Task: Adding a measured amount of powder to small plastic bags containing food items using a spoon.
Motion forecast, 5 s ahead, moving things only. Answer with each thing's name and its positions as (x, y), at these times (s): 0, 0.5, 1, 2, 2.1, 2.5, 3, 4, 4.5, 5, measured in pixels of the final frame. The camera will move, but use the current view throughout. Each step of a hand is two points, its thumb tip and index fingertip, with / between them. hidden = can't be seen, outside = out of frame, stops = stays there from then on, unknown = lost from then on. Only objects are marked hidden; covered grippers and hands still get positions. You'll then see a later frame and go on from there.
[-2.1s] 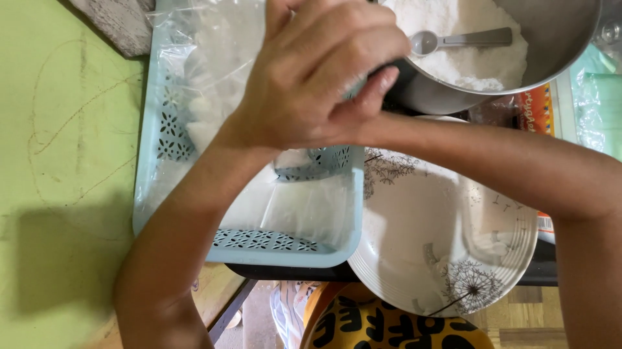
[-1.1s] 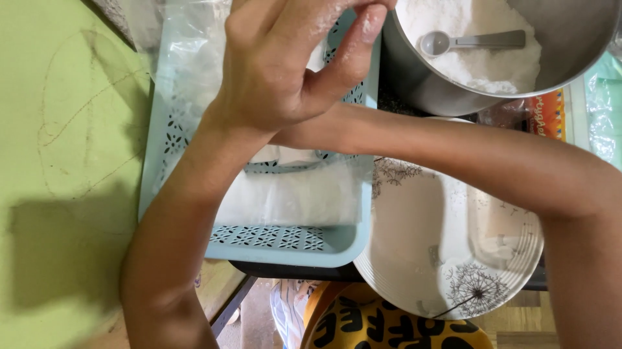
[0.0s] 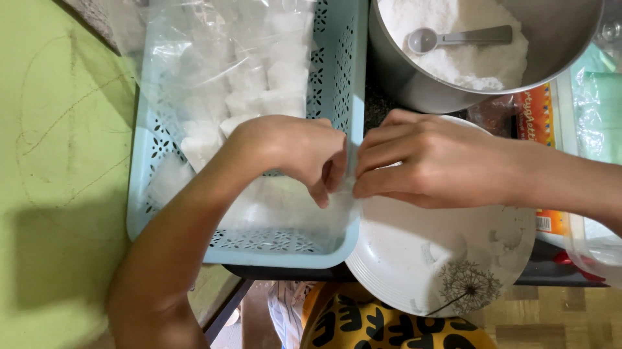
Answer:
small clear plastic bag: (316, 206) (402, 177) (439, 179) (424, 180) (424, 180) (429, 189) (439, 200) (445, 214) (432, 201) (425, 198)
left hand: (321, 204)/(328, 196) (384, 150)/(376, 148) (391, 188)/(417, 182) (395, 157)/(426, 107) (395, 146)/(417, 92) (419, 155)/(428, 98) (406, 159)/(427, 108) (427, 193)/(444, 122) (407, 163)/(424, 95) (390, 154)/(422, 112)
right hand: (370, 193)/(360, 194) (478, 164)/(465, 172) (437, 190)/(445, 148) (418, 169)/(415, 163) (420, 165)/(419, 163) (422, 150)/(422, 145) (417, 172)/(432, 136) (420, 148)/(426, 134) (424, 144)/(432, 138) (426, 166)/(434, 158)

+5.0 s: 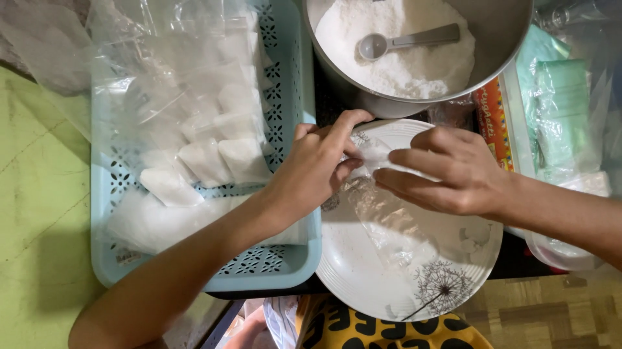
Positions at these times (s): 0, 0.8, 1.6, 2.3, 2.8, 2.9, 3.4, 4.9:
gray measuring spoon: (405, 41) (405, 39) (392, 37) (382, 34) (400, 13) (389, 33) (400, 57) (429, 78)
left hand: (347, 166)/(370, 123) (364, 170)/(368, 151) (364, 173)/(364, 159) (363, 164)/(370, 146) (364, 164)/(369, 151) (364, 163)/(366, 150) (364, 161)/(369, 146) (360, 157)/(368, 144)
right hand: (378, 176)/(383, 169) (434, 26)/(433, 28) (442, 6)/(451, 24) (403, 16)/(374, 29) outside/(394, 9) (424, 13)/(385, 27) (409, 60)/(402, 54) (443, 84)/(432, 73)

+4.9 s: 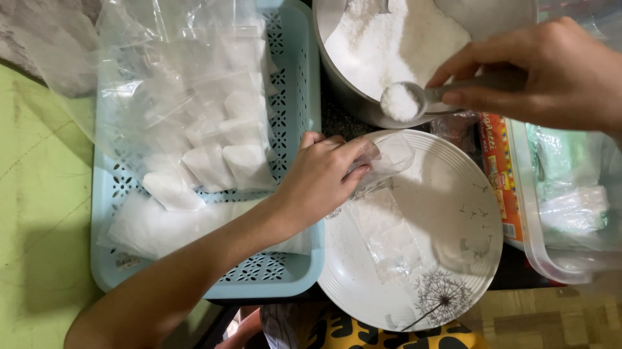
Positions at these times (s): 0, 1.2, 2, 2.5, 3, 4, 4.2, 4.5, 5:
gray measuring spoon: (436, 95) (432, 137) (426, 158) (423, 17) (399, 69) (452, 142) (455, 138) (448, 139) (425, 144)
left hand: (366, 168)/(374, 155) (368, 171)/(378, 155) (366, 177)/(373, 164) (372, 176)/(377, 165) (370, 174)/(376, 165) (373, 173)/(364, 166) (375, 173)/(363, 169) (378, 178)/(368, 164) (373, 174)/(373, 160)
right hand: (450, 101)/(439, 89) (443, 138)/(440, 124) (446, 150)/(428, 154) (438, 9)/(421, 7) (407, 69)/(396, 68) (472, 152)/(446, 132) (470, 147)/(451, 129) (460, 148)/(444, 126) (462, 135)/(435, 139)

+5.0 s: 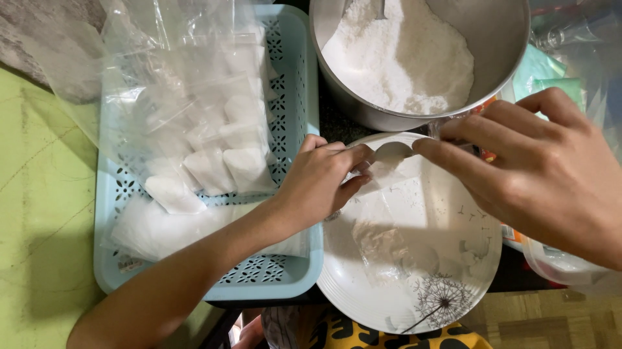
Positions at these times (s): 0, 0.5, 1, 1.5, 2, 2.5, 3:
gray measuring spoon: (419, 148) (425, 42) (389, 78) (423, 61) (449, 121) (445, 138) (417, 150)
right hand: (455, 139)/(429, 143) (439, 34)/(424, 20) (408, 66)/(394, 69) (433, 63)/(424, 59) (461, 140)/(449, 114) (450, 151)/(442, 126) (441, 141)/(428, 140)

